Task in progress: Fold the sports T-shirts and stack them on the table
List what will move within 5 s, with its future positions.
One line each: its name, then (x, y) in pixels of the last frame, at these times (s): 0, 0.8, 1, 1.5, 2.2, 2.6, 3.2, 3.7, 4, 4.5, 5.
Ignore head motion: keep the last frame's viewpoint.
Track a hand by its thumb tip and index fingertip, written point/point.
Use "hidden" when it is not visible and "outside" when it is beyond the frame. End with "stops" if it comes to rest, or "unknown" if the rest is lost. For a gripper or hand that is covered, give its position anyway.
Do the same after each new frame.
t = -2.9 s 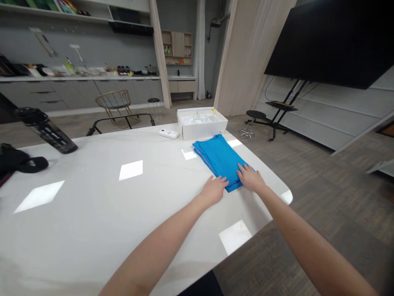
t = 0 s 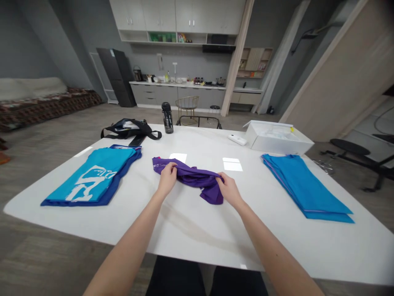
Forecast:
purple sports T-shirt with pink-striped sleeve: (192, 177) (205, 176) (205, 175) (206, 190) (195, 202) (204, 207) (206, 208) (208, 200) (207, 197) (206, 199) (211, 190)
left hand: (174, 167)/(178, 165) (197, 174)/(200, 175) (210, 186)/(214, 187) (193, 180)/(198, 175) (190, 178)/(187, 160) (210, 203)/(223, 201) (208, 178)/(207, 174) (192, 164)/(191, 163) (193, 169)/(185, 156) (189, 169)/(188, 169) (192, 174)/(187, 165)
right hand: (217, 176)/(214, 178) (230, 185)/(227, 178) (216, 190)/(214, 178) (216, 199)/(210, 194) (211, 192)/(211, 181) (219, 179)/(217, 175) (217, 183)/(220, 178) (230, 175)/(230, 175) (229, 172)/(231, 167) (228, 171)/(227, 171) (235, 171)/(241, 162)

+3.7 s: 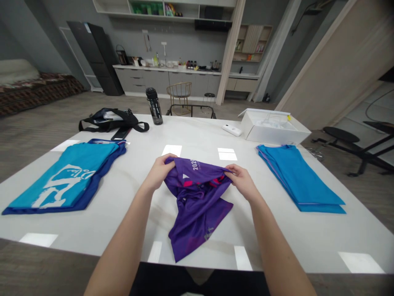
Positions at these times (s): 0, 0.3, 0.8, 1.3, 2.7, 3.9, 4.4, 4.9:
purple sports T-shirt with pink-striped sleeve: (198, 200) (198, 196) (197, 197) (203, 186) (199, 180) (199, 166) (196, 162) (201, 165)
left hand: (180, 161)/(178, 160) (182, 166)/(173, 151) (177, 166)/(177, 166) (182, 170)/(176, 161) (187, 187)/(188, 178) (188, 170)/(190, 162) (193, 181)/(197, 176) (184, 180)/(185, 181)
right hand: (223, 172)/(223, 171) (222, 168)/(224, 162) (221, 165)/(221, 165) (229, 166)/(235, 155) (219, 176)/(219, 173) (213, 171)/(215, 163) (212, 181)/(207, 175) (245, 188)/(242, 185)

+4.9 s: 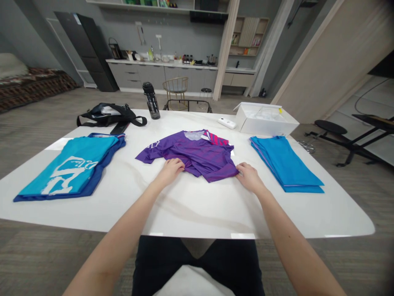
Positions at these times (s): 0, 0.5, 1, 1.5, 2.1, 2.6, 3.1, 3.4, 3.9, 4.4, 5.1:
purple sports T-shirt with pink-striped sleeve: (197, 154) (198, 159) (198, 154) (198, 168) (199, 171) (197, 175) (197, 180) (196, 180) (199, 178) (197, 178) (195, 173)
left hand: (182, 168)/(183, 169) (183, 185)/(185, 181) (167, 160)/(167, 163) (170, 206)/(173, 197) (160, 208)/(161, 209) (163, 209)/(168, 195) (148, 212)/(152, 202) (148, 199)/(155, 194) (172, 188)/(175, 176) (176, 149)/(177, 146) (180, 134)/(176, 131)
right hand: (237, 174)/(235, 171) (231, 181)/(224, 172) (233, 170)/(234, 171) (241, 197)/(234, 190) (248, 211)/(244, 210) (239, 203)/(229, 202) (264, 227)/(260, 230) (249, 210)/(246, 211) (235, 203)/(236, 203) (216, 161)/(215, 162) (209, 136)/(210, 133)

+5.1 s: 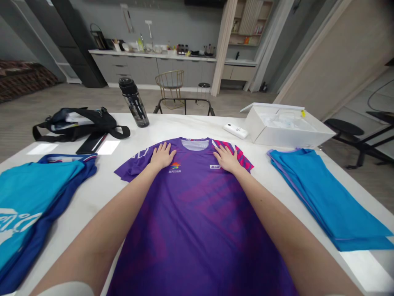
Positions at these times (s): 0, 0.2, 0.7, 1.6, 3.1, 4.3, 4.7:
purple sports T-shirt with pink-striped sleeve: (197, 206) (196, 201) (194, 201) (191, 200) (194, 191) (195, 196) (195, 197)
left hand: (175, 150)/(170, 144) (177, 146)/(173, 139) (173, 149)/(169, 143) (165, 150)/(161, 143) (181, 145)/(179, 136) unknown
right hand: (214, 152)/(215, 147) (213, 146)/(216, 141) (236, 150)/(238, 152) (254, 146)/(258, 142) (231, 144)/(232, 140) (262, 162)/(261, 161) (266, 164)/(260, 161)

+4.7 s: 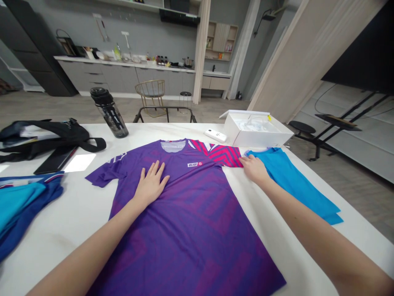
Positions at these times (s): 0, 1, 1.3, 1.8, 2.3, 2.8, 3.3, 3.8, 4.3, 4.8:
purple sports T-shirt with pink-striped sleeve: (182, 206) (177, 221) (182, 229) (185, 243) (184, 242) (185, 248) (176, 252) (177, 227) (179, 211) (180, 213)
left hand: (168, 177)/(164, 164) (197, 268)/(198, 242) outside/(224, 285) outside outside outside (117, 261)/(120, 259) (99, 173)/(108, 170) (118, 167)/(120, 162) (122, 172)/(128, 170)
right hand: (243, 164)/(238, 162) (237, 241)/(232, 233) (256, 277)/(249, 265) outside outside outside (199, 255)/(205, 259) (146, 175)/(148, 173) (140, 173)/(145, 163) unknown

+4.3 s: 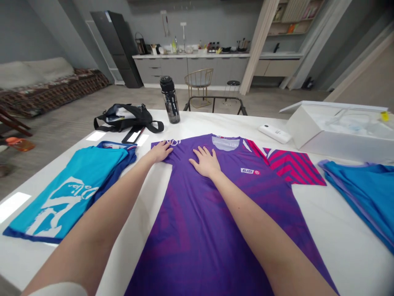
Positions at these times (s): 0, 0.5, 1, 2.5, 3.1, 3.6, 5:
left hand: (172, 150)/(173, 145) (176, 155)/(179, 154) (179, 158)/(171, 152) unknown

